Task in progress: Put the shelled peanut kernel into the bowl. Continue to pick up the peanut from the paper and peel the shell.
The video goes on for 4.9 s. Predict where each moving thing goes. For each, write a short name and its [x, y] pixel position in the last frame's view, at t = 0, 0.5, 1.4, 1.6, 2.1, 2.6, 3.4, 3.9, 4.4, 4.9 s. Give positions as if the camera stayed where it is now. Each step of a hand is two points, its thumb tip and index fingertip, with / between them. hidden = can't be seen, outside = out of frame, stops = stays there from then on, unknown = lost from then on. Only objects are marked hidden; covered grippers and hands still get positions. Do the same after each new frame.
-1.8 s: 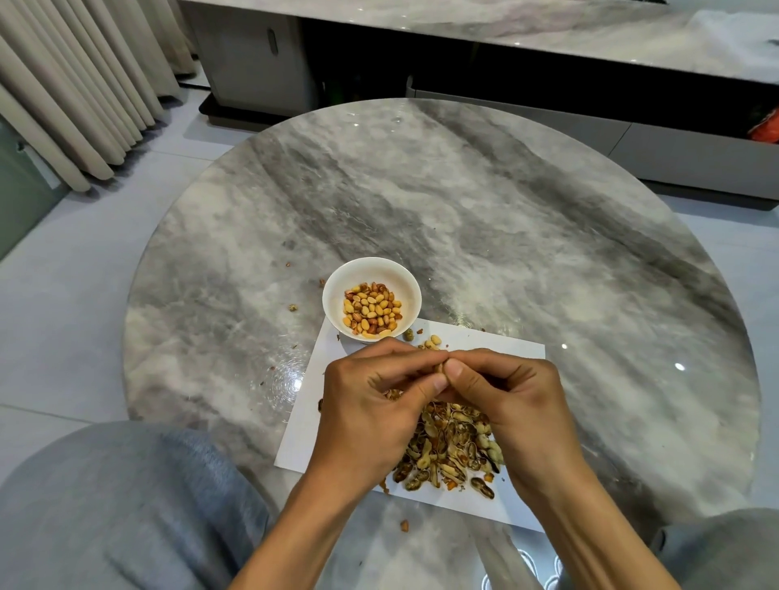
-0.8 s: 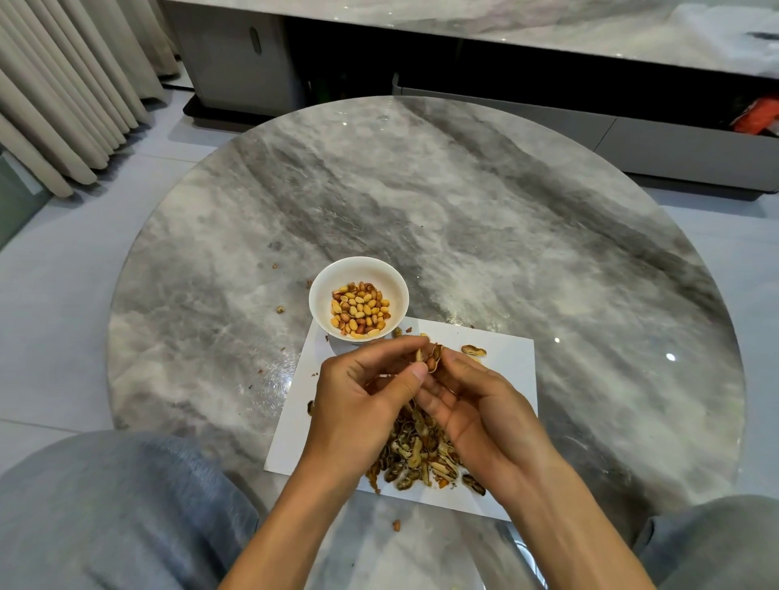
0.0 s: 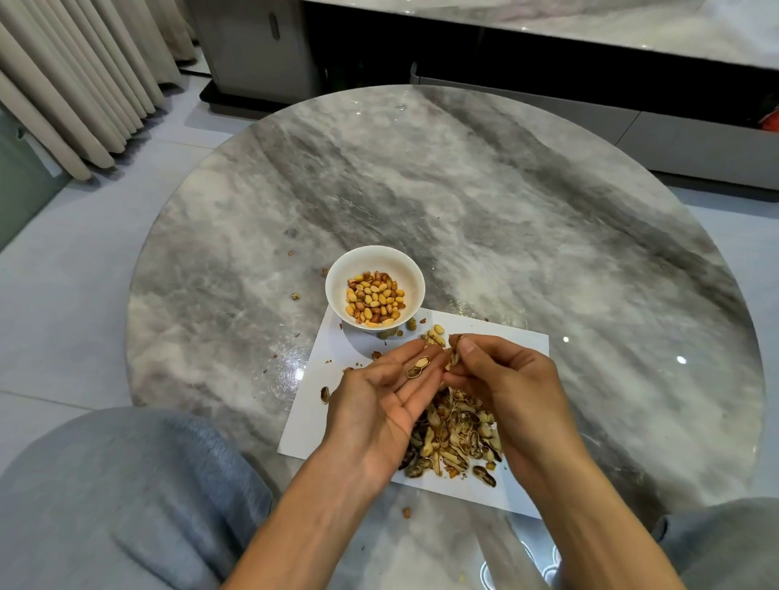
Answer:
yellow peanut kernel: hidden hidden hidden [441, 382] [479, 517] [479, 517] [479, 517] [479, 517] [479, 517] hidden
left hand: [406, 370]/[430, 346] [410, 372]/[425, 343] [417, 362]/[437, 341] [402, 353]/[416, 336] [388, 346]/[411, 339] [394, 343]/[419, 341] [384, 329]/[441, 351] [381, 329]/[428, 343] [449, 372]/[460, 354] [376, 370]/[384, 352]
right hand: [459, 344]/[451, 343] [420, 376]/[416, 356] [444, 363]/[437, 351] [452, 371]/[445, 361] [458, 383]/[441, 363] [443, 372]/[430, 364] [404, 377]/[408, 379] [440, 359]/[436, 353] [468, 354]/[458, 339] [486, 510]/[480, 518]

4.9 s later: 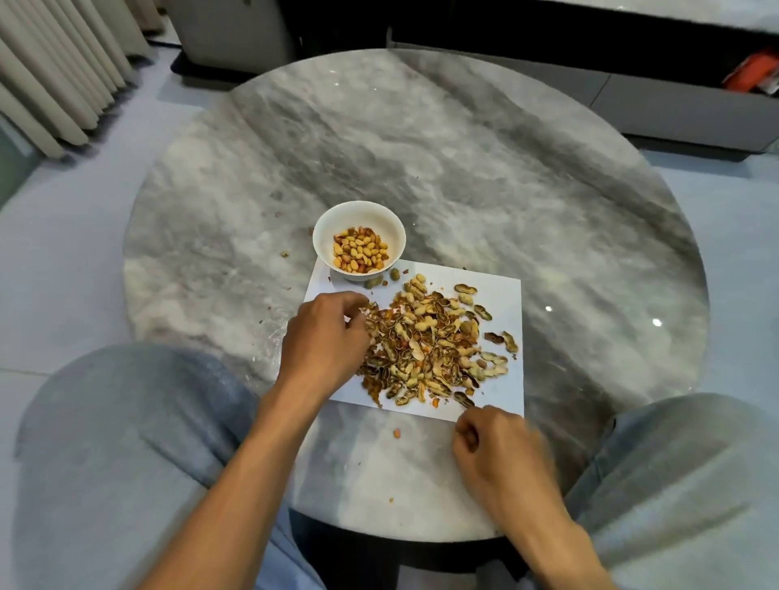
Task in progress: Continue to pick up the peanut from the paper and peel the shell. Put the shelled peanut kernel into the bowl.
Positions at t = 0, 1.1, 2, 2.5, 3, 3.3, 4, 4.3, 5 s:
yellow peanut kernel: hidden hidden [464, 448] [487, 503] [511, 560] [517, 560] hidden hidden hidden
left hand: [363, 309]/[370, 295] [476, 452]/[481, 441] [457, 443]/[464, 441] [471, 496]/[475, 492] [475, 490]/[497, 494] [478, 474]/[501, 480] [445, 387]/[459, 382] [350, 271]/[365, 260] [379, 293]/[385, 282]
right hand: [465, 423]/[460, 431] [512, 418]/[512, 402] [463, 519]/[433, 528] [506, 477]/[461, 472] [492, 519]/[472, 489] [499, 544]/[483, 517] [496, 449]/[475, 433] [371, 226]/[369, 221] [422, 326]/[418, 316]

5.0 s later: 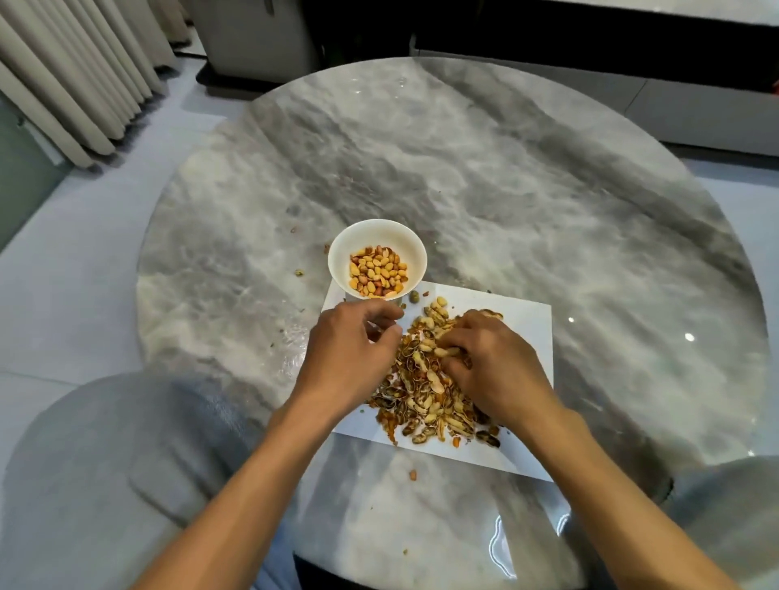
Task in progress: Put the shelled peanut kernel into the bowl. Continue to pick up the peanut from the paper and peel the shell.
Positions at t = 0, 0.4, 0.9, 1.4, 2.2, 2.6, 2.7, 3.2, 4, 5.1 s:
peanut in its shell: hidden hidden [426, 322] [425, 324] [439, 308] [444, 304] [443, 304] [447, 313] [444, 319] [446, 310]
left hand: [397, 322]/[403, 309] [393, 322]/[398, 311] [401, 324]/[406, 313] [402, 322]/[406, 312] [433, 312]/[438, 285] [432, 309]/[445, 289] [434, 309]/[445, 286] [447, 317]/[451, 297] [446, 328]/[453, 298] [438, 314]/[437, 287]
right hand: [442, 355]/[438, 343] [438, 304]/[440, 299] [426, 327]/[436, 315] [430, 327]/[440, 321] [448, 308]/[426, 313] [444, 314]/[423, 308] [445, 315]/[421, 310] [440, 321]/[429, 306] [446, 316]/[436, 305] [457, 302]/[448, 284]

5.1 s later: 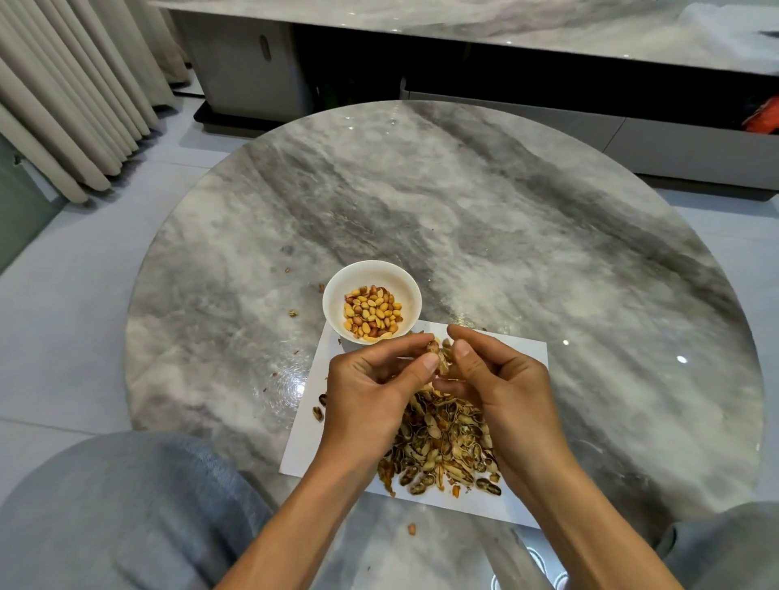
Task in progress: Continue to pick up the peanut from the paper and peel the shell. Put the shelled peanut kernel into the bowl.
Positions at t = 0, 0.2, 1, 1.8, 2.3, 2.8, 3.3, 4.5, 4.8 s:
peanut in its shell: [442, 358] [435, 356] [435, 353] [446, 358] [421, 361] [429, 355] [433, 371] [441, 373] [440, 381]
left hand: [434, 361]/[433, 336] [427, 357]/[429, 340] [428, 356]/[435, 339] [437, 361]/[453, 344] [411, 349]/[428, 334] [428, 361]/[432, 336] [436, 373]/[446, 348] [440, 373]/[444, 364] [445, 387]/[447, 374]
right hand: [453, 348]/[444, 330] [434, 367]/[427, 347] [441, 359]/[437, 351] [450, 363]/[428, 357] [447, 377]/[436, 365] [440, 350]/[428, 382] [429, 382]/[443, 415] [440, 362]/[442, 404] [441, 374]/[430, 400]

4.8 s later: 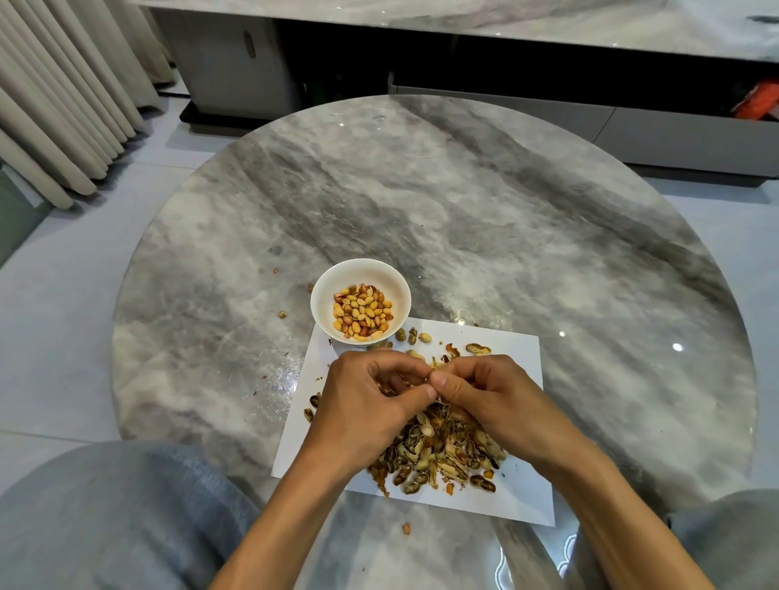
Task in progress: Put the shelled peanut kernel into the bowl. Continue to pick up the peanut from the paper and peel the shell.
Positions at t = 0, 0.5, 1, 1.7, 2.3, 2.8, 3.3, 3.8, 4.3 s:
peanut in its shell: hidden hidden hidden hidden [416, 359] [434, 372] [439, 347] [436, 351] [440, 339]
left hand: [435, 385]/[437, 372] [431, 376]/[432, 371] [323, 337]/[332, 322] [379, 337]/[378, 345] [411, 356]/[411, 354] [423, 357]/[434, 344] [431, 355]/[441, 331] [439, 369]/[439, 333] [431, 354]/[431, 317]
right hand: [431, 372]/[421, 399] [449, 348]/[423, 389] [437, 256]/[408, 272] [403, 347]/[390, 336] [414, 365]/[406, 346] [436, 375]/[421, 378] [438, 352]/[426, 340] [442, 359]/[435, 349] [452, 339]/[433, 334]

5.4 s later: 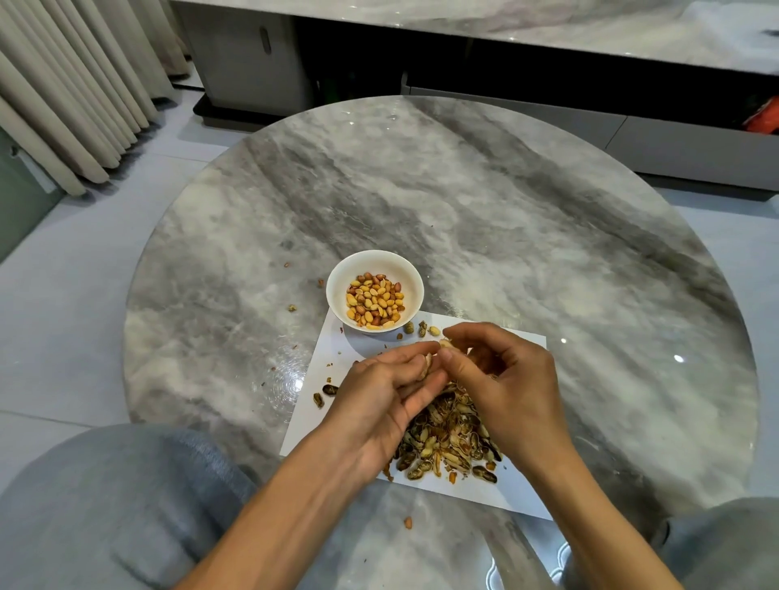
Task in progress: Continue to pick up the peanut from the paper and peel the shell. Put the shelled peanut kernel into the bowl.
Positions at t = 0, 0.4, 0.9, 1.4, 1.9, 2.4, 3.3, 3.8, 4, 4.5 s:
peanut in its shell: [431, 364] [431, 388] [427, 385] [445, 341] hidden hidden hidden hidden hidden hidden
peanut in its shell: hidden hidden hidden hidden [425, 352] [426, 347] [455, 318] [452, 327] [453, 337] [452, 336]
left hand: [426, 365]/[440, 346] [432, 380]/[452, 359] [424, 375]/[450, 354] [420, 355]/[437, 348] [374, 255]/[398, 268] [399, 337]/[410, 331] [452, 337]/[449, 311] [453, 342]/[455, 312] [452, 351]/[459, 315] [452, 351]/[456, 318]
right hand: [440, 353]/[442, 337] [445, 374]/[429, 366] [435, 391]/[424, 378] [458, 344]/[446, 345] [451, 366]/[447, 370] [424, 345]/[422, 341] [453, 325]/[444, 311] [449, 336]/[434, 327] [454, 342]/[443, 331] [456, 341]/[449, 329]

